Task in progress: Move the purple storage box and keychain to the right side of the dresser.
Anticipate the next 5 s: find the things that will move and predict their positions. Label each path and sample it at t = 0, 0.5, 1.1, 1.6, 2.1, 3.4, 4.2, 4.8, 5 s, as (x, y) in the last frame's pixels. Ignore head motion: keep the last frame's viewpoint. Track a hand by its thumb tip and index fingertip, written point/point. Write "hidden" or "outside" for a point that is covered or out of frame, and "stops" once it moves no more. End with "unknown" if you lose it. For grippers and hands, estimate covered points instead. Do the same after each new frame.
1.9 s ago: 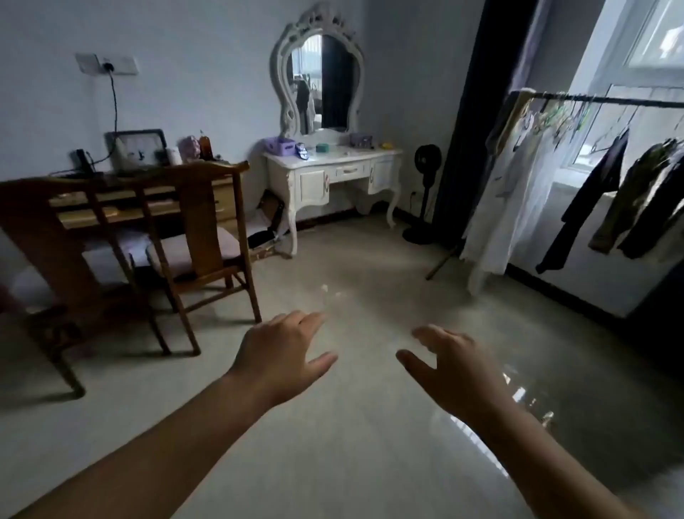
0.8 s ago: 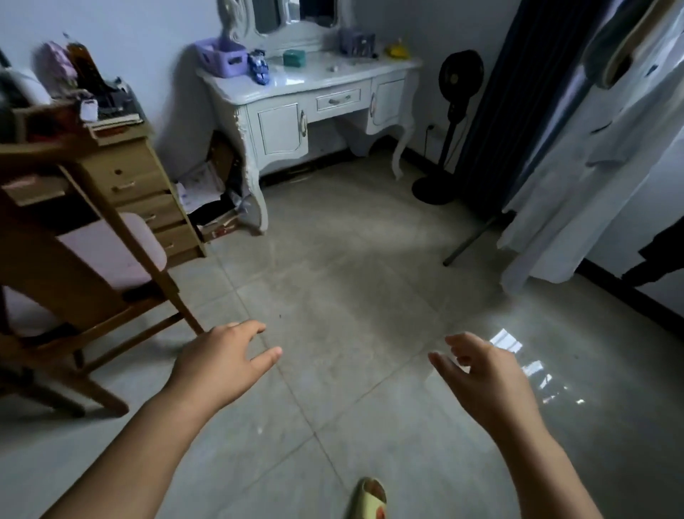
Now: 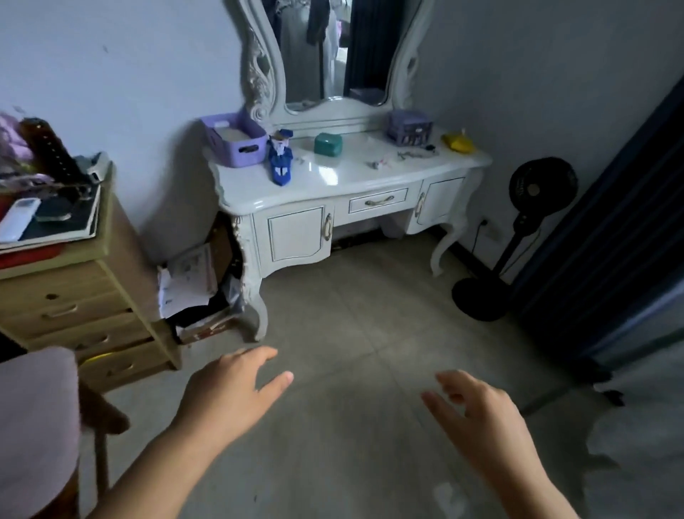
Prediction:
purple storage box with drawers: (409, 127) (409, 127) (409, 127) (409, 127) (409, 127) (411, 124) (436, 119) stops
left hand: (293, 372)/(281, 347) (378, 204)/(366, 198) (336, 149)/(327, 151) (363, 128)/(358, 128) (408, 106)/(394, 120) (416, 118)/(406, 109) (436, 110)/(430, 99) (435, 115)/(429, 104) (430, 118)/(425, 110)
right hand: (419, 392)/(430, 376) (435, 211)/(440, 211) (372, 146)/(374, 147) (388, 129)/(391, 132) (412, 112)/(408, 119) (424, 120)/(426, 105) (448, 113)/(451, 100) (446, 121)/(451, 108) (444, 114)/(448, 104)

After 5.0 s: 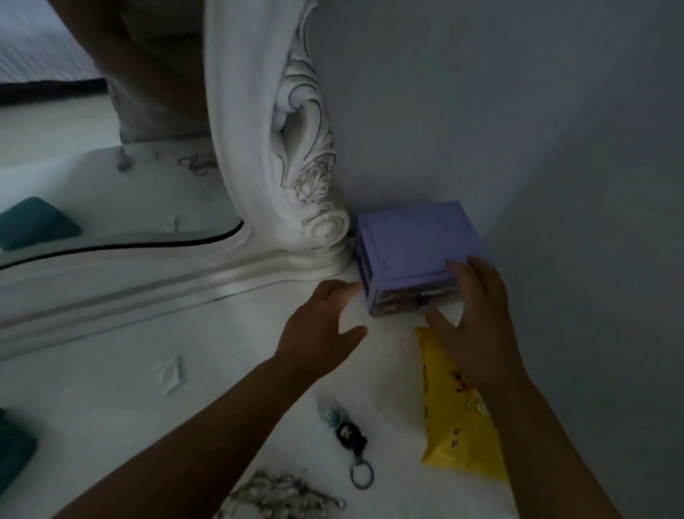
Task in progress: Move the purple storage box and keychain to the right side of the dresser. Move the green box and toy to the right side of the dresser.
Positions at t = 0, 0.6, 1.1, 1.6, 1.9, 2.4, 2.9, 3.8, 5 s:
black and teal keychain: (349, 437) (350, 414) (348, 427) (292, 460) (303, 456) (407, 335) (396, 326) (392, 332) (392, 332)
silver beaded chain bunch with hooks: (283, 497) (294, 499) (289, 496) (271, 499) (276, 496) (359, 375) (366, 359) (355, 364) (355, 364)
green square box: (13, 449) (13, 449) (13, 449) (13, 449) (13, 449) (13, 449) (13, 449) (13, 449) outside
left hand: (369, 324)/(360, 275) outside/(277, 473) outside/(250, 460) (233, 513)/(246, 489) (258, 491)/(262, 491) (351, 356)/(352, 354) (370, 337)/(366, 318) (68, 438)/(40, 412) outside
right hand: (424, 307)/(448, 262) (355, 470)/(336, 444) (328, 471)/(336, 457) outside/(280, 484) (298, 507)/(302, 502) (392, 357)/(396, 362) (394, 343)/(388, 343) (164, 438)/(168, 405) outside

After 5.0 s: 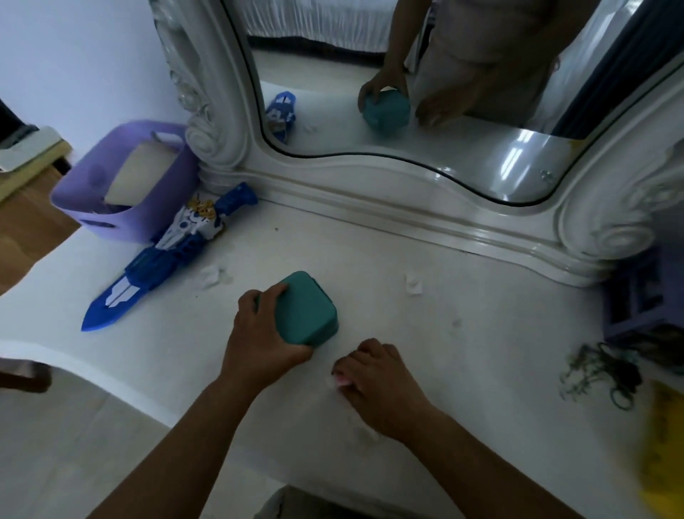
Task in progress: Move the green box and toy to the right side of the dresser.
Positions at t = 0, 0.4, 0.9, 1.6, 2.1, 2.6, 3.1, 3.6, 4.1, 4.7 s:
green square box: (305, 309) (433, 307) (541, 314) (556, 306) (562, 293) stops
small white and pink toy: (341, 379) (517, 365) (628, 378) (609, 371) (604, 380) stops
blue toy sword: (169, 255) (169, 255) (169, 255) (169, 255) (169, 255) (169, 255) (163, 241) (156, 241) (176, 236) (187, 250)
left hand: (314, 349)/(285, 283) (443, 350)/(433, 274) (562, 348)/(555, 278) (552, 331)/(561, 291) (426, 339)/(423, 331) (238, 335)/(238, 331) (141, 275)/(132, 245) (151, 279)/(140, 234) (165, 281)/(161, 228) (120, 222)/(127, 231)
right hand: (339, 388)/(336, 380) (508, 364)/(510, 367) (636, 379)/(628, 376) (603, 356)/(608, 358) (464, 341)/(463, 348) (280, 319)/(293, 332) (169, 252)/(177, 260) (155, 243)/(186, 221) (172, 228)/(230, 207) (200, 229)/(255, 209)

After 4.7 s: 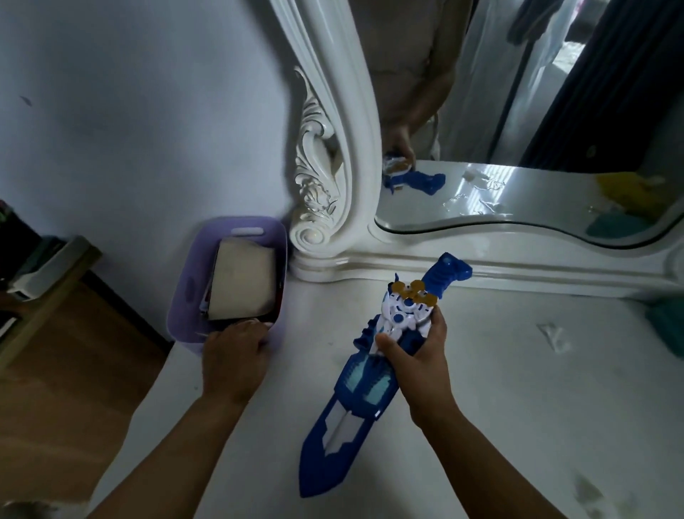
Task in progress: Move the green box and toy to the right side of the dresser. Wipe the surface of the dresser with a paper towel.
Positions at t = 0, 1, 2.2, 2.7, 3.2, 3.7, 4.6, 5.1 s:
blue toy sword: (379, 366) outside outside outside outside stops
purple basket with pouch and cable: (231, 284) (476, 370) outside outside outside outside outside outside
left hand: (263, 344)/(265, 351) (597, 515)/(571, 501) outside outside outside outside outside outside
right hand: (379, 337)/(423, 301) outside outside outside outside outside outside outside

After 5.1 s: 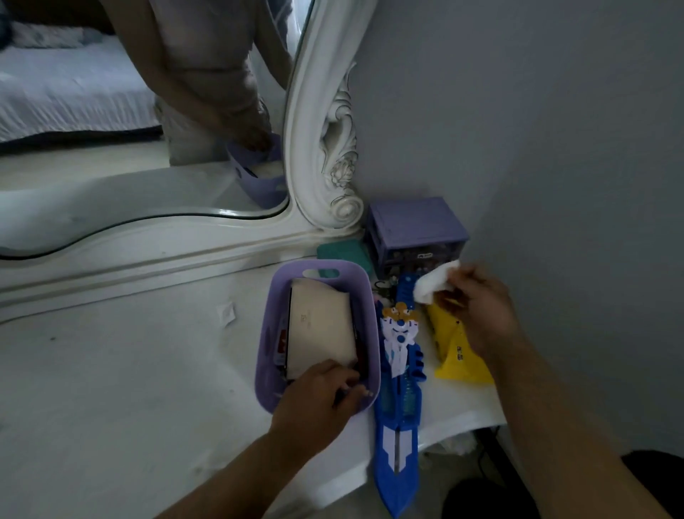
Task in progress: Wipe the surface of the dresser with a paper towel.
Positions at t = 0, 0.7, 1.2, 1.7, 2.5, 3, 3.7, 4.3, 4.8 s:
white paper towel: (435, 281) (243, 357) (35, 429) outside outside outside (26, 479) (36, 476) (104, 494)
left hand: (367, 383)/(365, 380) (232, 344)/(242, 340) (58, 420)/(73, 399) outside outside outside outside outside (23, 462)/(58, 446)
right hand: (448, 275)/(448, 274) (264, 348)/(247, 339) (14, 428)/(16, 424) outside outside outside (54, 462)/(106, 411) outside/(29, 450) outside/(95, 492)

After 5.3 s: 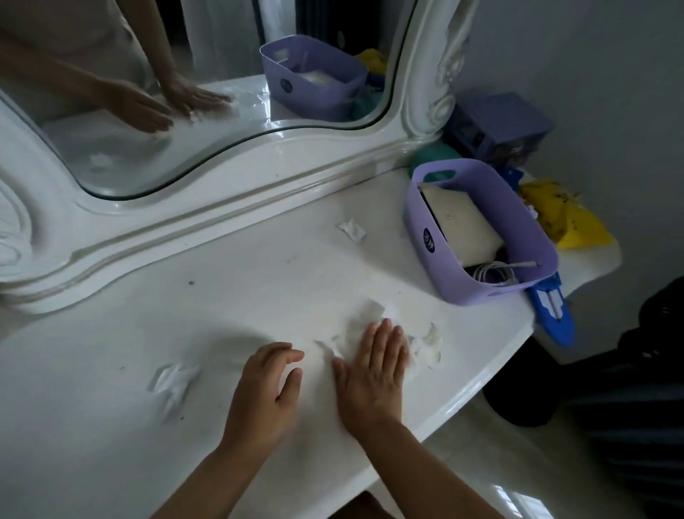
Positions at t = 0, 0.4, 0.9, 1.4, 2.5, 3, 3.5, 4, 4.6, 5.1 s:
white paper towel: (366, 337) (334, 287) (361, 270) (349, 269) (380, 193) (367, 186) (254, 231) (248, 238) (136, 298) (347, 249)
left hand: (297, 368)/(305, 356) (278, 323)/(285, 315) (262, 309)/(264, 304) (268, 291)/(272, 280) (259, 275)/(259, 269) (262, 269)/(264, 265) (218, 293)/(219, 286) (147, 334)/(146, 319) (86, 361)/(83, 339) (160, 337)/(165, 318)
right hand: (341, 352)/(375, 333) (326, 303)/(341, 270) (349, 268)/(384, 246) (342, 283)/(361, 251) (366, 206)/(388, 180) (361, 208)/(361, 176) (256, 254)/(239, 225) (230, 265)/(246, 238) (129, 328)/(126, 298) (343, 258)/(353, 239)

